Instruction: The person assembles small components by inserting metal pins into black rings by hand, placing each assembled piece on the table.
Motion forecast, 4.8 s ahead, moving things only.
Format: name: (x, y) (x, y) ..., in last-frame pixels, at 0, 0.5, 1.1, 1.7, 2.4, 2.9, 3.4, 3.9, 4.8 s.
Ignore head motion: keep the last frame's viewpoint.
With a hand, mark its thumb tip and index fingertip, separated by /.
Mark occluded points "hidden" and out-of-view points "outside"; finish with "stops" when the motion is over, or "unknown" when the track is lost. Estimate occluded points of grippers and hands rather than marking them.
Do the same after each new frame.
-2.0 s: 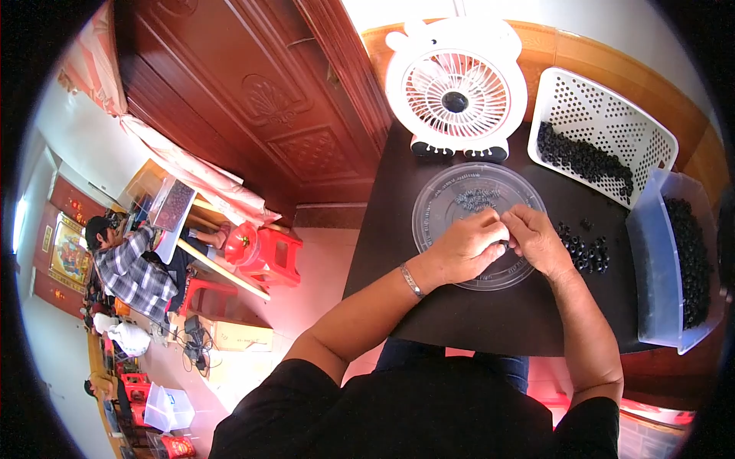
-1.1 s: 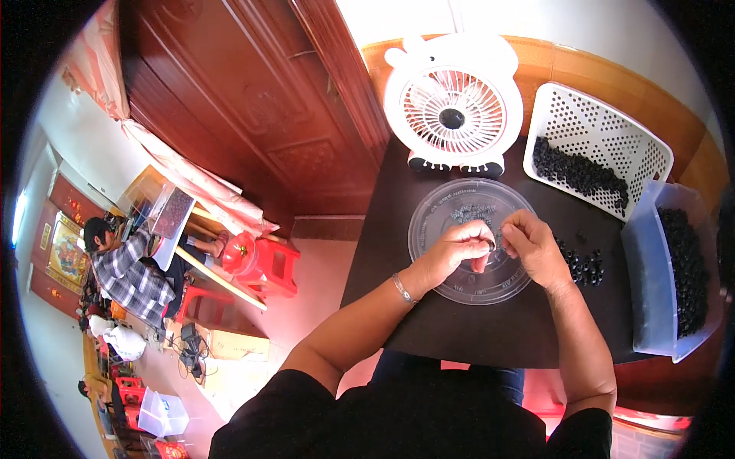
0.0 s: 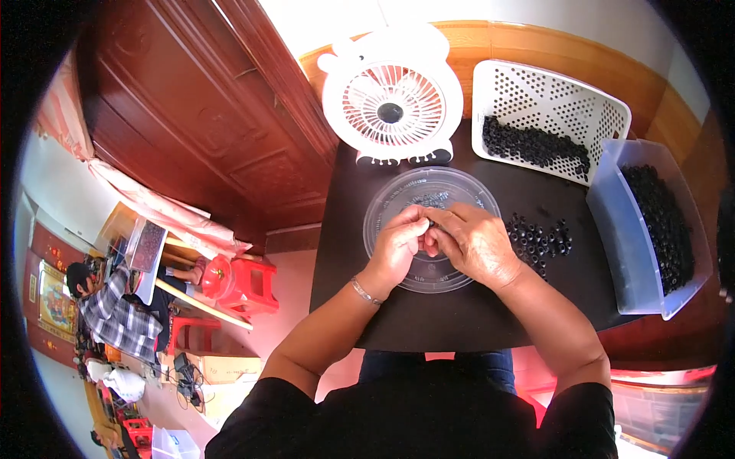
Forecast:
black plastic ring: (428, 223) (425, 217) (427, 217) (442, 222) (436, 220) (440, 222) (447, 222) (459, 216) (444, 223)
left hand: (424, 219)/(436, 221) (418, 215)/(426, 219) (418, 215)/(426, 219) (432, 219)/(443, 224) (427, 218)/(438, 222) (433, 220)/(441, 225) (440, 221)/(446, 227) (455, 225)/(457, 230) (435, 223)/(442, 228)
right hand: (439, 236)/(431, 211) (521, 191)/(524, 191) (522, 210)/(519, 209) (459, 218)/(452, 207) (452, 218)/(446, 212) (457, 216)/(454, 208) (453, 216)/(450, 213) (462, 214)/(464, 216) (446, 229)/(446, 215)

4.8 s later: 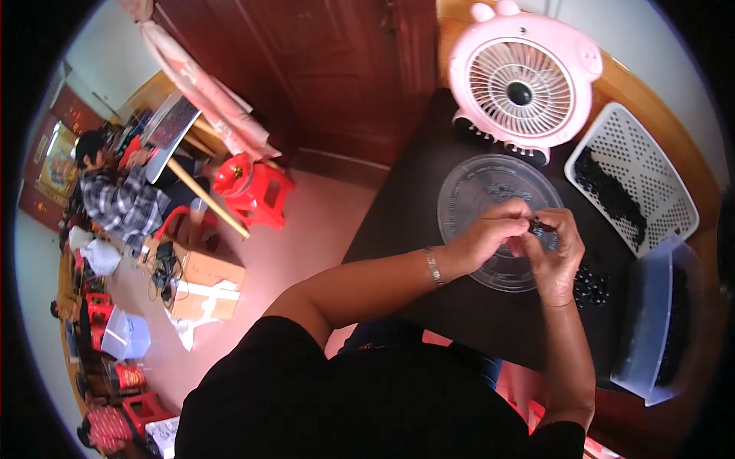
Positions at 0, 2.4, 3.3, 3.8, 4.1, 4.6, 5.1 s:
black plastic ring: (533, 226) hidden (534, 232) (530, 229) (530, 233) (507, 181) (511, 191)
right hand: (529, 232)/(540, 220) (582, 258)/(583, 251) (529, 241)/(538, 224) (525, 241)/(533, 222) (527, 242)/(534, 225) (539, 247)/(541, 238) (532, 243)/(534, 238)

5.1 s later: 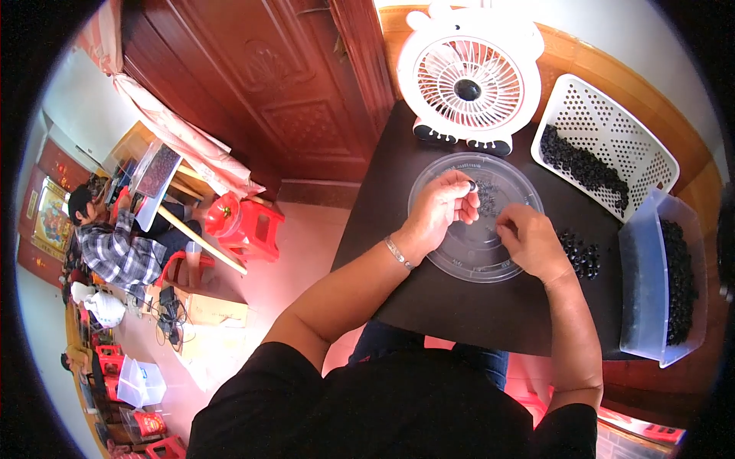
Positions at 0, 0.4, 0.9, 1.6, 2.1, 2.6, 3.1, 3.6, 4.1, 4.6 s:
black plastic ring: (472, 186) (496, 218) (496, 227) (482, 202) (483, 203) (486, 204) (493, 214) stops
small black plastic cap: hidden hidden hidden hidden hidden hidden (514, 207) (502, 220) (507, 211) (502, 211)
left hand: (464, 183)/(470, 187) (491, 215)/(494, 220) (497, 229)/(496, 233) (476, 198)/(481, 203) (475, 199)/(481, 205) (479, 202)/(485, 207) (488, 210)/(493, 214) stops
right hand: (504, 232)/(506, 226) (508, 217)/(510, 217) (502, 225)/(507, 227) (572, 229)/(573, 223) (556, 235)/(553, 229) (550, 210)/(551, 206) (518, 213)/(521, 201) (503, 227)/(506, 220) (512, 208)/(509, 203) (507, 211)/(502, 206)

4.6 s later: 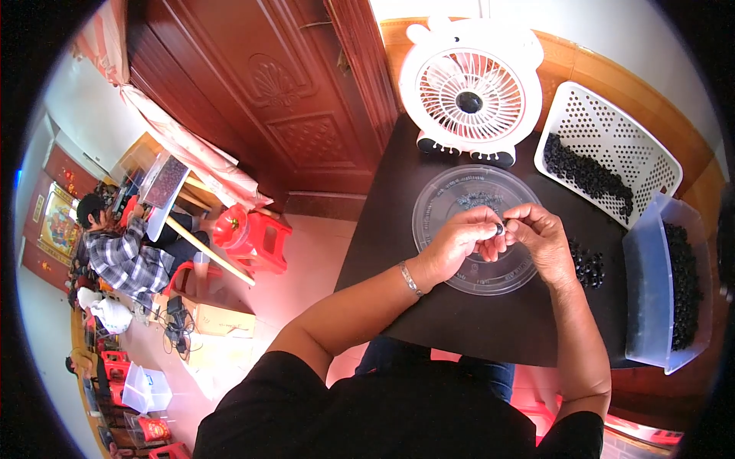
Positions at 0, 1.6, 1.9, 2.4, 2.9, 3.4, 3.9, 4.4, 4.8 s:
right hand: (510, 223)/(505, 217) (512, 236)/(508, 229) (515, 235)/(512, 228) (510, 237)/(509, 232) (495, 238)/(502, 222) (506, 227)/(504, 224) (491, 238)/(502, 222) (495, 234)/(501, 224) (613, 234)/(631, 228)

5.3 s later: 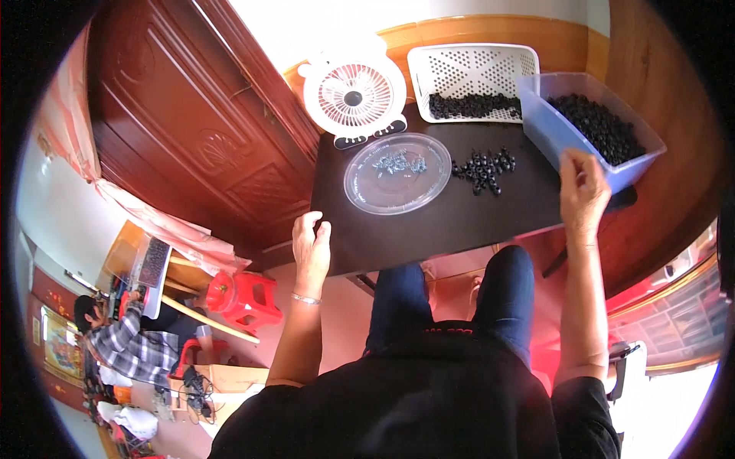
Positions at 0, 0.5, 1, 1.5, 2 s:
left hand: (328, 223)/(321, 215) (338, 235)/(326, 222) (339, 230)/(328, 219) (344, 238)/(333, 225) (350, 237)/(340, 223)
right hand: (566, 157)/(569, 153) (530, 195)/(534, 196) (529, 213)/(534, 219) (482, 217)/(482, 210) (511, 256)/(508, 248)

